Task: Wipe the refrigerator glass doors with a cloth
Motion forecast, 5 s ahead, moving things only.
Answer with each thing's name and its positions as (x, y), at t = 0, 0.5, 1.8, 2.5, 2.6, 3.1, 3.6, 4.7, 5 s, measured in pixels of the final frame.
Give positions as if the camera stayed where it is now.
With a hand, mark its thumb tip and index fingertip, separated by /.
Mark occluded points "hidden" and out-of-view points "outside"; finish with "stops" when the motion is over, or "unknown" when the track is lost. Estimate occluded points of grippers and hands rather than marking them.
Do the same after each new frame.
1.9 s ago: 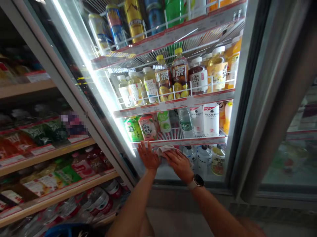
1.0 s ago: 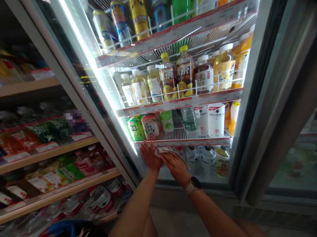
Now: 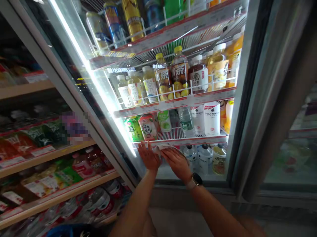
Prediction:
light grey cleaning cloth: (168, 150) (231, 127) (173, 150) (229, 125) (208, 128) (167, 151) (208, 125) (189, 135) (167, 153)
right hand: (169, 159)/(159, 153) (218, 140)/(228, 124) (168, 158)/(158, 149) (218, 139)/(226, 123) (201, 142)/(202, 128) (169, 159)/(160, 154) (200, 140)/(204, 124) (185, 146)/(182, 134) (165, 162)/(155, 156)

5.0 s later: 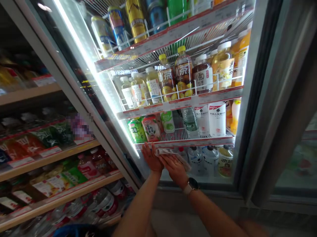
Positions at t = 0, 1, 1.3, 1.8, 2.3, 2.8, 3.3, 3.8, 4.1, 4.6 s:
light grey cleaning cloth: (171, 155) (175, 158) (183, 138) (173, 155) (186, 131) (178, 157) (182, 153) (182, 150) (186, 154) (181, 156)
right hand: (170, 163)/(159, 157) (174, 167)/(163, 162) (184, 149)/(176, 140) (171, 164)/(159, 158) (187, 146)/(181, 136) (178, 166)/(168, 164) (180, 161)/(168, 156) (185, 158)/(174, 154) (184, 163)/(173, 158) (183, 165)/(174, 163)

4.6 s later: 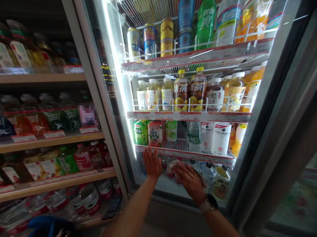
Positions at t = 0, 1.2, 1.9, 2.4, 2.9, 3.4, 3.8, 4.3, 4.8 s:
light grey cleaning cloth: (180, 167) (185, 160) (186, 155) (177, 172) (183, 167) (236, 145) (203, 159) (185, 182) (193, 165)
right hand: (182, 176)/(173, 172) (180, 166)/(172, 158) (189, 166)/(179, 158) (178, 183)/(167, 178) (181, 176)/(173, 172) (227, 160)/(228, 147) (196, 168)/(191, 157) (184, 191)/(174, 186) (195, 173)/(186, 167)

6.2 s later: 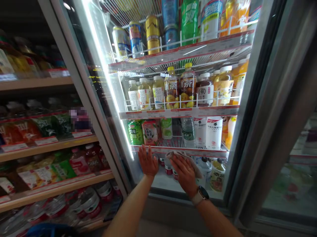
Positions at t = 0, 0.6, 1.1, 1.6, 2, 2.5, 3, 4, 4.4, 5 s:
light grey cleaning cloth: (183, 159) (175, 159) (192, 143) (175, 166) (183, 158) (186, 155) (173, 167) (175, 169) (171, 169) (193, 144)
right hand: (179, 168)/(170, 161) (173, 166)/(164, 162) (187, 153)/(183, 141) (178, 177)/(165, 171) (179, 166)/(171, 160) (182, 163)/(175, 153) (172, 177)/(161, 173) (170, 178)/(160, 174) (169, 180)/(160, 175) (187, 155)/(184, 144)

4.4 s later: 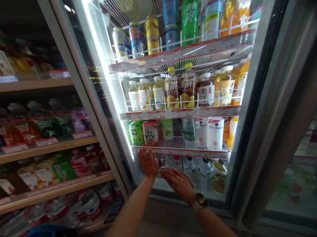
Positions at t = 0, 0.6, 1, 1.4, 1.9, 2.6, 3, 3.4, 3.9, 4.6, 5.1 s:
light grey cleaning cloth: (172, 170) (195, 145) (175, 165) (173, 169) (201, 137) (174, 166) (173, 162) (205, 140) (172, 166) (191, 142) (183, 152)
right hand: (170, 181)/(161, 177) (189, 156)/(186, 145) (172, 175)/(161, 169) (173, 178)/(163, 174) (199, 152)/(195, 140) (174, 176)/(162, 171) (175, 172)/(167, 168) (200, 153)/(197, 142) (171, 176)/(157, 170) (192, 155)/(185, 146) (181, 163)/(172, 154)

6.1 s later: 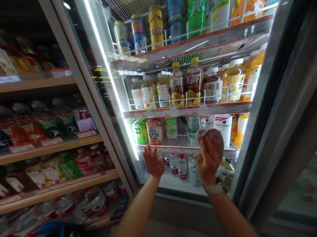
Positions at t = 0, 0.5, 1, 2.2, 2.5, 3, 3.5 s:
light grey cleaning cloth: (211, 140) (180, 168) (184, 155) (183, 162) (223, 133) (193, 150) (180, 168)
right hand: (204, 152)/(202, 140) (178, 177)/(167, 173) (187, 162)/(178, 156) (181, 169)/(172, 165) (216, 148)/(214, 133) (187, 159)/(180, 150) (179, 176)/(170, 171)

